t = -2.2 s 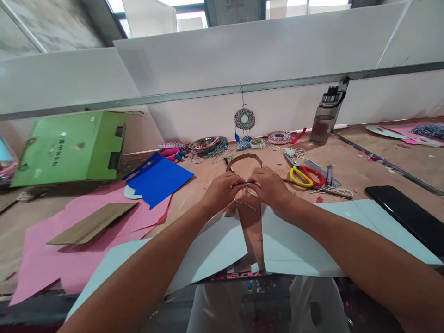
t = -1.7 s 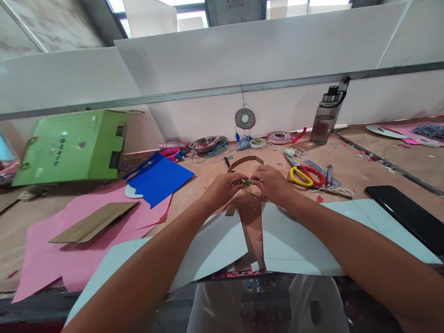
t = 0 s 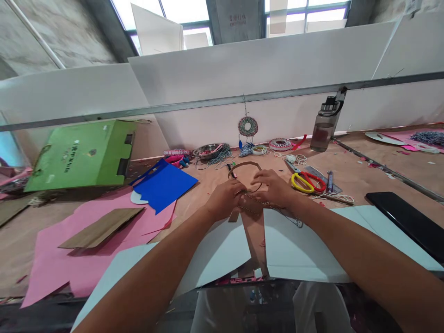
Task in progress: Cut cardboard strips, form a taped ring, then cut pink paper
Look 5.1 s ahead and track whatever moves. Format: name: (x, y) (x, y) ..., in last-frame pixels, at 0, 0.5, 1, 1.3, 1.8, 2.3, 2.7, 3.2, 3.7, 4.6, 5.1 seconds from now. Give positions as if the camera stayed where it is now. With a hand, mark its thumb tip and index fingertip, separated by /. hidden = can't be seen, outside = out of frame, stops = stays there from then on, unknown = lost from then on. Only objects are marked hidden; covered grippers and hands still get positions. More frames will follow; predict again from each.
brown cardboard strip with green printed side: (248, 164) (252, 165) (246, 165) (242, 150) (253, 157) (251, 158) (250, 156) (248, 158) (248, 158) (254, 160) (255, 161)
left hand: (241, 194)/(247, 195) (251, 201)/(253, 201) (240, 183)/(240, 185) (231, 177)/(231, 179) (243, 187)/(246, 187) (246, 191)/(249, 192) (245, 192)/(249, 193) (241, 190)/(248, 190) (242, 188)/(246, 188) (233, 175)/(232, 179) (235, 179)/(233, 182)
right hand: (254, 191)/(252, 184) (266, 168)/(263, 172) (272, 160)/(263, 168) (265, 167)/(261, 169) (259, 171)/(255, 177) (257, 176)/(257, 181) (256, 179)/(256, 182) (253, 186)/(254, 182) (252, 186)/(253, 183) (261, 171)/(259, 170) (260, 175)/(257, 174)

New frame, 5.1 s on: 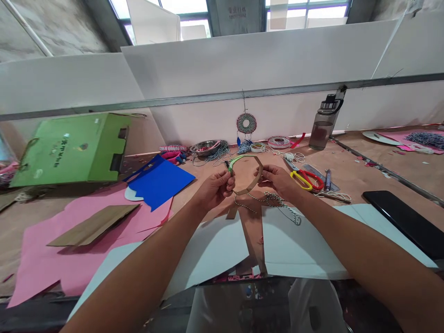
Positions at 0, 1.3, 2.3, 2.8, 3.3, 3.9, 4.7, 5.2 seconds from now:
brown cardboard strip with green printed side: (255, 158) (244, 158) (242, 161) (241, 157) (236, 161) (244, 170) (245, 163) (234, 156)
left hand: (234, 176)/(232, 179) (244, 191)/(248, 191) (244, 192)/(248, 195) (243, 192)/(249, 191) (235, 186)/(237, 188) (243, 191)/(248, 191) (243, 188)/(251, 186) (235, 176)/(238, 174)
right hand: (259, 172)/(256, 171) (253, 178)/(255, 176) (251, 181)/(254, 180) (251, 181)/(253, 177) (256, 179)/(256, 175) (251, 188)/(250, 195) (254, 183)/(247, 182) (241, 201)/(236, 205)

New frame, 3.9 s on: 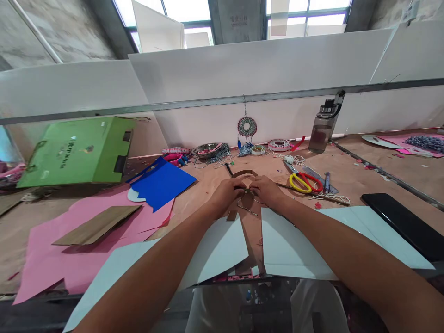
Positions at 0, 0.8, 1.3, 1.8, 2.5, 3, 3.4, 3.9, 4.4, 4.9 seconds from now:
brown cardboard strip with green printed side: (244, 172) (245, 166) (234, 158) (245, 172) (249, 174) (248, 175) (247, 174) (249, 175) (243, 165) (245, 170)
left hand: (243, 193)/(248, 193) (243, 190)/(251, 188) (235, 178)/(238, 176) (246, 191)/(252, 190) (247, 185)/(244, 175) (248, 198)/(243, 175) (248, 196)/(241, 175) (244, 193)/(243, 192) (231, 170)/(237, 179) (247, 181)/(248, 183)
right hand: (251, 190)/(250, 197) (253, 185)/(246, 184) (240, 203)/(236, 207) (250, 189)/(249, 191) (256, 192)/(255, 194) (257, 191)/(255, 193) (255, 191)/(256, 195) (254, 190)/(254, 196) (253, 190)/(249, 192) (254, 180)/(253, 182)

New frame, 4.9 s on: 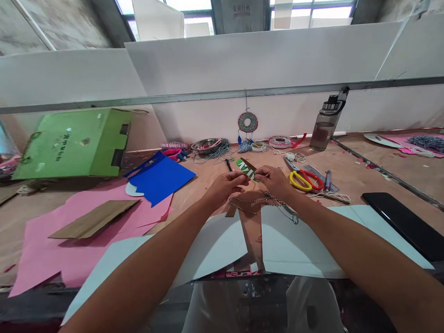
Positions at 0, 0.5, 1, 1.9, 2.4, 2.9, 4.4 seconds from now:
brown cardboard strip with green printed side: (246, 166) (244, 168) (246, 162) (234, 148) (231, 159) (238, 156) (222, 168)
scissors with yellow and red handles: (302, 178) (302, 178) (302, 178) (293, 167) (295, 177) (291, 156) (249, 179)
left hand: (248, 178)/(249, 179) (241, 169)/(239, 173) (234, 168)/(232, 171) (236, 170)/(235, 172) (238, 175)/(237, 181) (238, 178)/(239, 179) (236, 167)/(238, 171)
right hand: (255, 176)/(253, 179) (261, 163)/(256, 162) (268, 162)/(264, 163) (283, 186)/(287, 181) (295, 181)/(299, 178) (282, 160)/(286, 156) (246, 196)/(244, 173)

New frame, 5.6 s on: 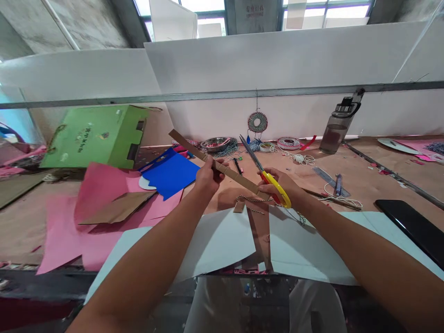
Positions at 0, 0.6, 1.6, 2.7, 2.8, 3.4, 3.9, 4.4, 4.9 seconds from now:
brown cardboard strip with green printed side: (219, 166) (226, 152) (175, 127) (170, 124) (169, 124) (167, 123) (166, 122) (171, 124) (179, 123)
scissors with yellow and red handles: (265, 174) (267, 171) (264, 181) stops
left hand: (210, 156)/(221, 161) (258, 182)/(257, 182) (233, 159)/(231, 162) (231, 160)/(230, 161) (231, 160)/(230, 161) (231, 160)/(229, 161) (231, 158)/(229, 161) (225, 154)/(227, 159) (230, 157)/(232, 162)
right hand: (258, 190)/(259, 174) (260, 185)/(263, 172) (257, 189)/(266, 193) (256, 189)/(266, 193) (256, 189)/(266, 193) (255, 188)/(265, 193) (254, 189)/(267, 192) (254, 188)/(265, 193) (255, 189)/(262, 192)

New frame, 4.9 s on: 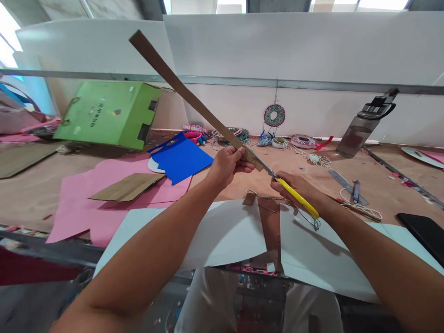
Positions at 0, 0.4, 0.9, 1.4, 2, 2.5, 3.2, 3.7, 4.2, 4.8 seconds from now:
brown cardboard strip with green printed side: (198, 105) (200, 107) (211, 111) (212, 117) (219, 119) (225, 125) (229, 130) (235, 136) (235, 139) (238, 139)
right hand: (271, 186)/(277, 190) (271, 186)/(277, 191) (268, 187)/(276, 190) (268, 186)/(275, 191) (270, 187)/(273, 191) (270, 187)/(277, 191) (271, 189)/(275, 193) (277, 194)/(271, 188) unknown

